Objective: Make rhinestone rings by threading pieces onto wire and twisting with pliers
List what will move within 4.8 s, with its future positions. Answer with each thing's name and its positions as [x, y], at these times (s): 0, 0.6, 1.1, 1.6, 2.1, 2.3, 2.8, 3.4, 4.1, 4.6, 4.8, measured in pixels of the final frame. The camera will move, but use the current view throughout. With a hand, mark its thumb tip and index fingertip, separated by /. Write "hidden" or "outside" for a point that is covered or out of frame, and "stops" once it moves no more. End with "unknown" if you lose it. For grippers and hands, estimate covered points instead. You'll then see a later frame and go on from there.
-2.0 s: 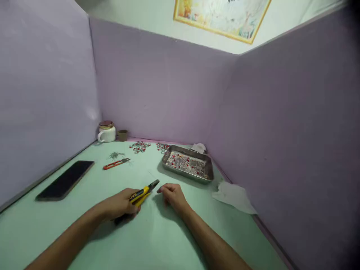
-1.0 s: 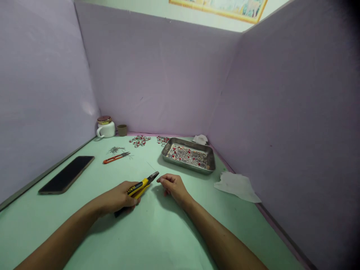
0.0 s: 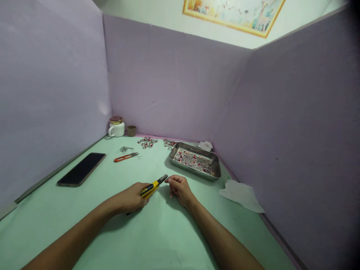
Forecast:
left hand: [147, 202]/[152, 198] [146, 204]/[151, 200] [148, 203]/[153, 198] [147, 206]/[152, 203] [152, 206]/[153, 203] [153, 207]/[155, 199] [154, 205]/[155, 203] [154, 203]/[156, 201] [153, 204]/[152, 203] [144, 197]/[146, 194] [146, 197]/[151, 194]
right hand: [168, 181]/[166, 183] [167, 182]/[166, 183] [168, 181]/[167, 184] [169, 183]/[168, 185] [172, 184]/[170, 186] [172, 184]/[170, 186] [172, 185]/[170, 185] [174, 183]/[173, 185] [173, 181]/[172, 184] [186, 171]/[183, 175] [179, 177]/[174, 184]

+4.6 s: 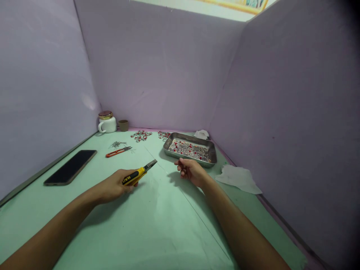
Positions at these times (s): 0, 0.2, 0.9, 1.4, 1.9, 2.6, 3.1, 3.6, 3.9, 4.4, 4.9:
yellow and black pliers: [136, 175] [138, 178] [132, 169] [143, 181] [145, 181] [140, 176] [138, 179] [143, 175] [142, 175] [139, 180] [143, 176]
long thin wire: [164, 171] [165, 171] [161, 165] [162, 174] [163, 170] [157, 162] [159, 161] stops
left hand: [134, 189]/[136, 186] [136, 188]/[142, 185] [131, 181]/[134, 178] [139, 194]/[149, 188] [140, 194]/[149, 188] [138, 185]/[149, 177] [135, 199]/[148, 182] [134, 191]/[147, 170] [134, 190]/[146, 169] [137, 199]/[142, 191] [135, 191]/[149, 170]
right hand: [180, 159]/[176, 163] [171, 165]/[167, 173] [195, 153]/[193, 157] [163, 176]/[161, 180] [166, 171]/[161, 177] [158, 162]/[160, 171] [160, 161]/[157, 169] [160, 162]/[156, 169] [160, 162]/[160, 171] [159, 162]/[159, 172] [161, 166]/[165, 171]

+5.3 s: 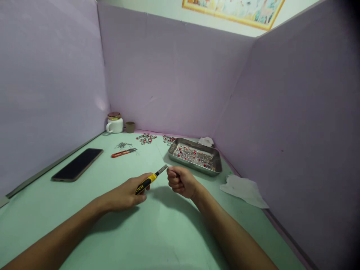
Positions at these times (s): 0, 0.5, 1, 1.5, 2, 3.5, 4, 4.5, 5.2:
left hand: [145, 197]/[155, 184] [147, 192]/[157, 181] [145, 191]/[155, 180] [146, 192]/[154, 185] [145, 197]/[150, 191] [142, 197]/[147, 191] [141, 197]/[147, 190] [140, 194]/[146, 188] [149, 191]/[155, 188]
right hand: [169, 171]/[177, 175] [170, 168]/[178, 175] [171, 164]/[172, 168] [167, 171]/[168, 174] [167, 171]/[167, 173] unknown

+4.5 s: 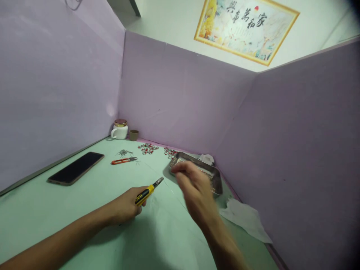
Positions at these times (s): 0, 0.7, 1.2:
left hand: [138, 209]/[145, 203] [148, 206]/[154, 204] [143, 210]/[152, 205]
right hand: [176, 176]/[169, 173] [167, 182]/[163, 186] [172, 186]/[170, 186]

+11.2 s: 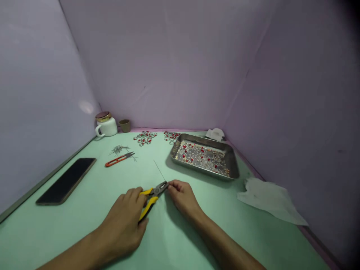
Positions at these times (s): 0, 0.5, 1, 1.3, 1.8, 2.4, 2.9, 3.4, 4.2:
yellow and black pliers: [148, 200] [148, 210] [146, 215] [140, 211] [140, 212] [141, 213] [141, 214] [139, 213] [137, 215]
long thin wire: [166, 182] [169, 187] [168, 191] [162, 189] [165, 188] [165, 190] [166, 189] [163, 188] [164, 194]
left hand: [144, 223]/[151, 207] [137, 225]/[151, 219] [135, 229]/[146, 226] [129, 229]/[142, 222] [128, 232]/[144, 222] [130, 230]/[140, 225] [130, 228]/[140, 224] [131, 225]/[139, 221] [129, 228]/[141, 224]
right hand: [170, 186]/[163, 188] [171, 195]/[169, 200] [170, 197]/[168, 201] [168, 197]/[163, 200] [170, 194]/[167, 202] [169, 194]/[164, 201] [173, 197]/[171, 207] [168, 194]/[164, 201] [170, 202]/[163, 205]

